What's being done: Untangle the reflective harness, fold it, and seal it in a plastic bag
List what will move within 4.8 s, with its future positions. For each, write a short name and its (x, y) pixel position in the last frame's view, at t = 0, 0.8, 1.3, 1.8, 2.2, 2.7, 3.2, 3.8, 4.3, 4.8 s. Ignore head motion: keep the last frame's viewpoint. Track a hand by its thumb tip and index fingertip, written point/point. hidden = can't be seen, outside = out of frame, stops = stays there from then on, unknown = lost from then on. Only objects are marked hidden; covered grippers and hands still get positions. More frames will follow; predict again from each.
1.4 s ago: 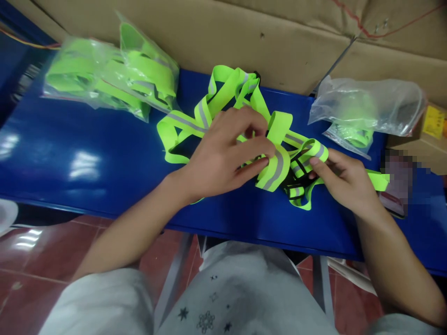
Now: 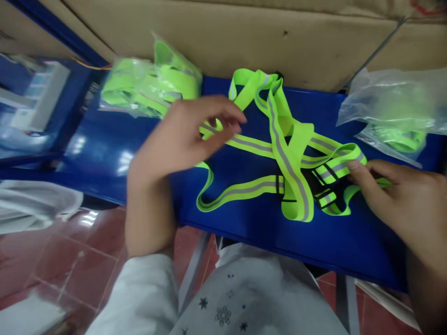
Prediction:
neon green reflective harness: (283, 154) (280, 149) (281, 157) (279, 155) (278, 155) (273, 159) (271, 161) (272, 157) (277, 161) (279, 161)
left hand: (239, 131)/(244, 127) (240, 143)/(245, 127) (228, 142)/(221, 135) (237, 138)/(236, 119) (236, 102)/(224, 98) (201, 124)/(208, 108) (215, 106)/(214, 109) (253, 68)/(252, 58) (277, 58)/(267, 54) (280, 91)/(282, 58)
right hand: (346, 168)/(358, 182) (340, 168)/(352, 184) (337, 169)/(348, 186) (339, 169)/(348, 188) (341, 169)/(348, 185) (333, 173)/(339, 184) (332, 174)/(341, 188) (347, 161)/(349, 177) (281, 93)/(289, 74) unknown

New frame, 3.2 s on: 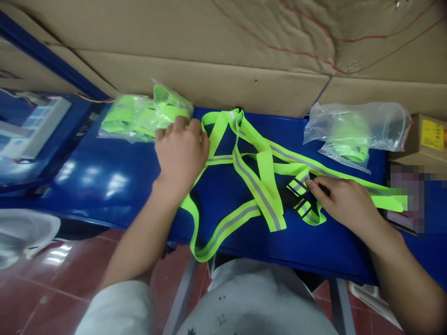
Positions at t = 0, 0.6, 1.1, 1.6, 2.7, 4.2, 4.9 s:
neon green reflective harness: (255, 175) (257, 172) (262, 178) (262, 175) (262, 181) stops
left hand: (204, 133)/(204, 134) (234, 103)/(233, 96) (250, 99)/(242, 96) (253, 121)/(253, 99) (257, 123)/(255, 127) (259, 144)/(265, 112) (260, 144)/(265, 122)
right hand: (307, 182)/(317, 194) (315, 171)/(321, 184) (254, 123)/(261, 108) unknown

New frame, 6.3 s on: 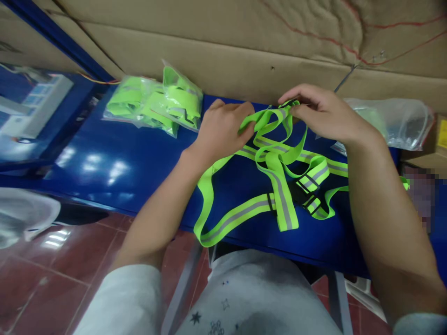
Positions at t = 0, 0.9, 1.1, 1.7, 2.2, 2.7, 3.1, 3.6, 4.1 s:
neon green reflective harness: (274, 169) (271, 165) (268, 164) (282, 166) (274, 166) (273, 161) (277, 164) (271, 165) (272, 181)
left hand: (251, 124)/(250, 119) (209, 88)/(206, 85) (199, 80)/(198, 78) (267, 134)/(275, 123) (274, 215)/(270, 219) (243, 207)/(229, 205) (244, 212)/(246, 207) (255, 236)/(260, 231) unknown
right hand: (292, 110)/(277, 105) (293, 107)/(286, 109) (298, 106)/(293, 100) (298, 95)/(307, 70) (315, 196)/(298, 176) (296, 210)/(293, 183) (296, 215)/(292, 190) (283, 226)/(277, 201) (292, 210)/(289, 197)

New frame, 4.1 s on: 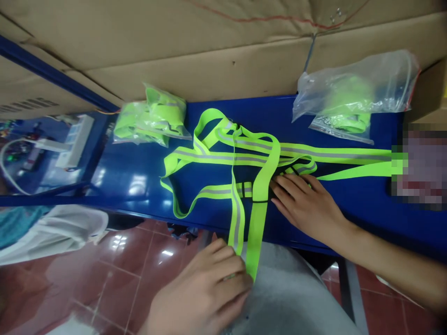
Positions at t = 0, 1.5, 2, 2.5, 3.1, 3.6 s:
neon green reflective harness: (253, 172) (253, 168) (248, 161) (241, 161) (248, 157) (248, 154)
right hand: (274, 198)/(272, 185) (270, 252)/(261, 221) (277, 172)/(275, 154) (296, 147)/(286, 136) (279, 153)/(287, 121) (302, 134)/(296, 127)

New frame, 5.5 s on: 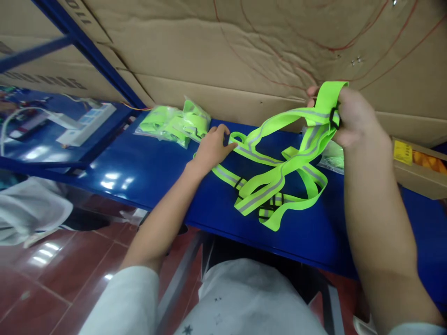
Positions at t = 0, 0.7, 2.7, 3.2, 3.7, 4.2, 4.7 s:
neon green reflective harness: (283, 163) (273, 168) (289, 141) (278, 182) (278, 183) (275, 186) (272, 186)
left hand: (238, 147)/(233, 138) (253, 124)/(245, 96) (269, 166)/(269, 164) (292, 212)/(292, 184) unknown
right hand: (319, 92)/(307, 99) (280, 119)/(287, 140) (308, 28)/outside (301, 145)/(325, 164) (321, 181)/(328, 179) (291, 197)/(291, 179) (324, 175)/(316, 180)

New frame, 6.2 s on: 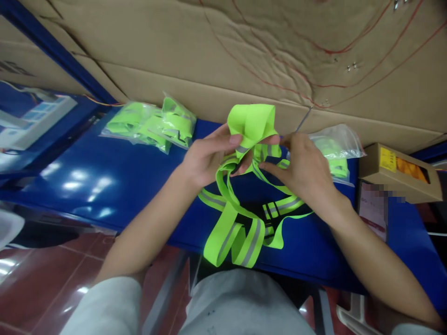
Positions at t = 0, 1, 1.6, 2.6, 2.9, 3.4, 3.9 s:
neon green reflective harness: (248, 186) (250, 192) (249, 194) (241, 173) (234, 162) (261, 171) (256, 151)
left hand: (249, 138)/(260, 134) (244, 136)/(233, 156) (241, 164)/(243, 133) (214, 115)/(207, 97) (208, 115)/(204, 80) (309, 197)/(338, 149) (261, 120)/(245, 52)
right hand: (258, 164)/(274, 144) (277, 137)/(294, 136) (268, 150)/(257, 148) (261, 163)/(256, 153) (259, 159)/(257, 161) unknown

